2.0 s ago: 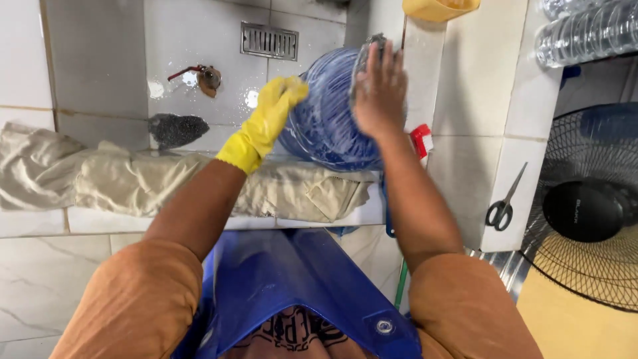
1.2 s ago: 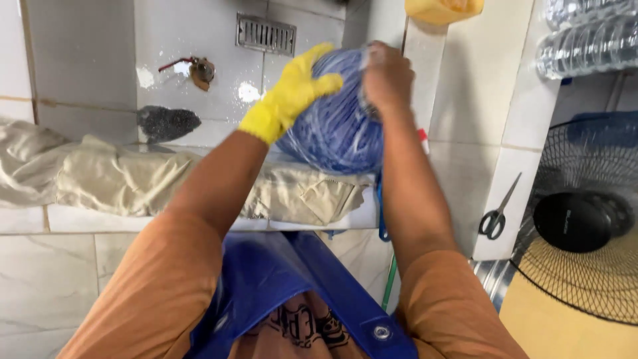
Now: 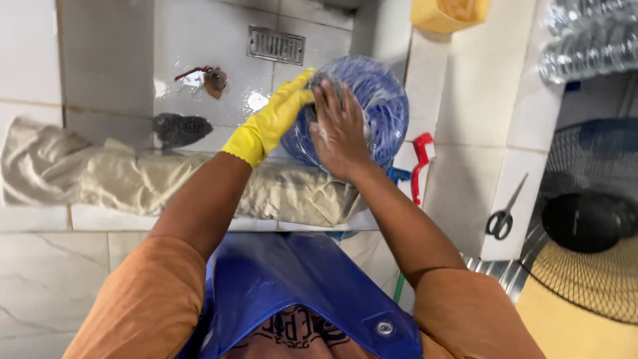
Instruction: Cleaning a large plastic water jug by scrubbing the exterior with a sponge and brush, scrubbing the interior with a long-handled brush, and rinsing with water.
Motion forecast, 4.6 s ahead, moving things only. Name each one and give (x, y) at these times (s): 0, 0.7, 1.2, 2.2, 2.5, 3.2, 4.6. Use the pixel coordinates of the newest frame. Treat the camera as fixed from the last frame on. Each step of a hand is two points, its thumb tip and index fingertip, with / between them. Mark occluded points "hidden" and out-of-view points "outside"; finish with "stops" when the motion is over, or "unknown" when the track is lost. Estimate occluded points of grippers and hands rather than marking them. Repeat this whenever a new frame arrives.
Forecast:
large blue plastic water jug: (349, 112) (345, 118) (342, 122) (338, 114) (341, 119) (335, 126) (340, 126)
soapy steel wool scrubber: (327, 92) (382, 92) (343, 108) (378, 93) (392, 86) (351, 73) (322, 82)
left hand: (314, 91)/(323, 72) (344, 90)/(339, 62) (337, 133)/(295, 93) (331, 83)/(320, 77) (349, 89)/(351, 58) (337, 124)/(300, 80) (333, 113)/(310, 75)
right hand: (321, 115)/(324, 79) (383, 62)/(375, 64) (313, 86)/(305, 98) (358, 111)/(370, 83) (378, 98)/(381, 83) (342, 67)/(334, 65) (325, 79)/(316, 70)

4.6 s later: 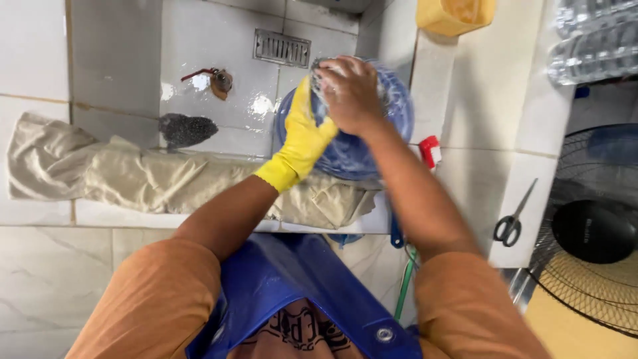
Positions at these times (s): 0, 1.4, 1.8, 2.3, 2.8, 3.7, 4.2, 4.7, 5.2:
large blue plastic water jug: (346, 122) (346, 114) (341, 121) (334, 122) (355, 113) (342, 117) (355, 116) (348, 111) (354, 111)
soapy steel wool scrubber: (327, 78) (397, 80) (330, 75) (371, 72) (355, 100) (364, 56) (352, 112) (383, 80) (421, 58)
left hand: (338, 107)/(315, 69) (356, 87)/(358, 49) (346, 120)/(306, 80) (339, 134)/(302, 83) (345, 92)/(337, 37) (334, 90)/(326, 65) (355, 99)/(342, 67) (346, 104)/(332, 69) (339, 107)/(323, 73)
right hand: (330, 74)/(321, 65) (389, 90)/(394, 71) (325, 68)/(322, 76) (369, 58)/(368, 51) (353, 112)/(367, 83) (367, 57)/(365, 43) (354, 121)/(359, 98) (366, 55)/(364, 53) (414, 47)/(412, 37)

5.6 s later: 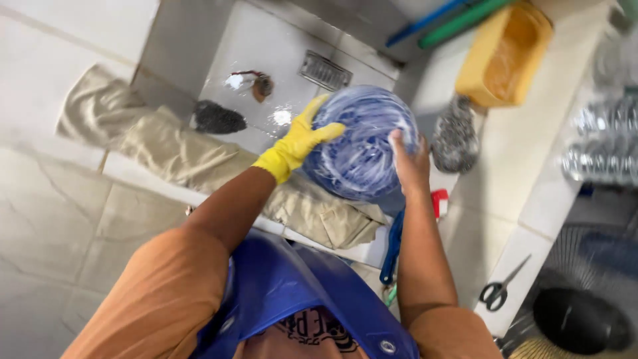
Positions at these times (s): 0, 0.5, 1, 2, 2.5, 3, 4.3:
large blue plastic water jug: (359, 143) (312, 102) (274, 77) (252, 16) (276, 7) (268, 3) outside
left hand: (352, 130)/(335, 95) (343, 100)/(309, 42) (297, 64)/(269, 8) outside outside outside outside
right hand: (397, 128)/(419, 131) (387, 88)/(385, 85) (330, 58)/(345, 57) outside (319, 7)/outside (311, 4)/outside outside

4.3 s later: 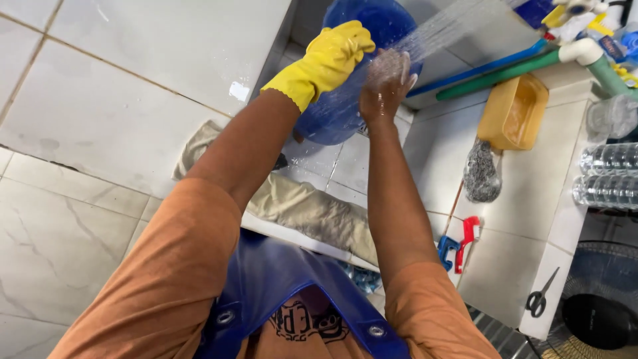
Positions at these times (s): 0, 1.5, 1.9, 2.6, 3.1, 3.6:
large blue plastic water jug: (357, 68) (364, 118) (347, 136) (355, 74) (356, 81) (342, 99)
left hand: (357, 52)/(366, 56) (364, 135)/(364, 129) (349, 154)/(350, 147) (351, 48)/(350, 38) (375, 106)/(360, 88) (372, 160)/(368, 116)
right hand: (373, 73)/(378, 54) (371, 140)/(370, 123) (346, 77)/(344, 70) (354, 76)/(356, 53) (392, 71)/(411, 66) (360, 42)/(361, 32)

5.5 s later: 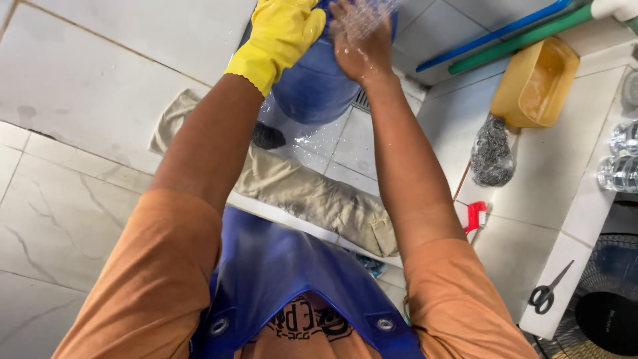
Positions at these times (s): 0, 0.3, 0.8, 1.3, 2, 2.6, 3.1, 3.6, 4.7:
large blue plastic water jug: (324, 55) (325, 51) (339, 113) (339, 60) (313, 48) (321, 96) (342, 64) (342, 65) (329, 74)
left hand: (325, 20)/outside (318, 21)/outside (356, 124)/(367, 108) (354, 54)/(354, 46) unknown
right hand: (334, 22)/(332, 5) (331, 50)/(333, 38) (324, 64)/(330, 66) (378, 66)/(382, 49) (324, 33)/(353, 12) (344, 43)/(339, 38) unknown

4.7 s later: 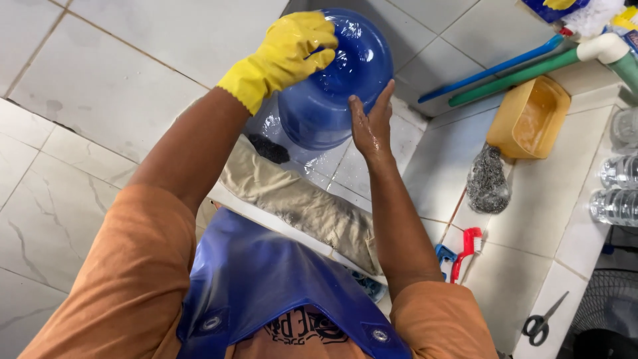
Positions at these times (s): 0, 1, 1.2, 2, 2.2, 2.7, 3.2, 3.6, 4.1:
large blue plastic water jug: (334, 78) (325, 55) (330, 58) (332, 70) (337, 71) (345, 70) (334, 70) (339, 57) (337, 61)
soapy steel wool scrubber: (487, 181) (487, 181) (487, 181) (493, 175) (488, 169) (372, 81) (365, 84) (371, 68) (375, 62)
left hand: (337, 48)/(334, 46) (320, 13)/outside (321, 15)/outside (330, 20)/outside (333, 19)/outside (339, 20)/outside (328, 17)/outside stops
right hand: (354, 95)/(396, 80) (351, 81)/(366, 73) (329, 110)/(349, 86) (479, 184)/(491, 175) (485, 178)/(482, 176) (362, 89)/(355, 88) (379, 64)/(369, 77) (373, 66)/(364, 69) (374, 63)/(370, 57)

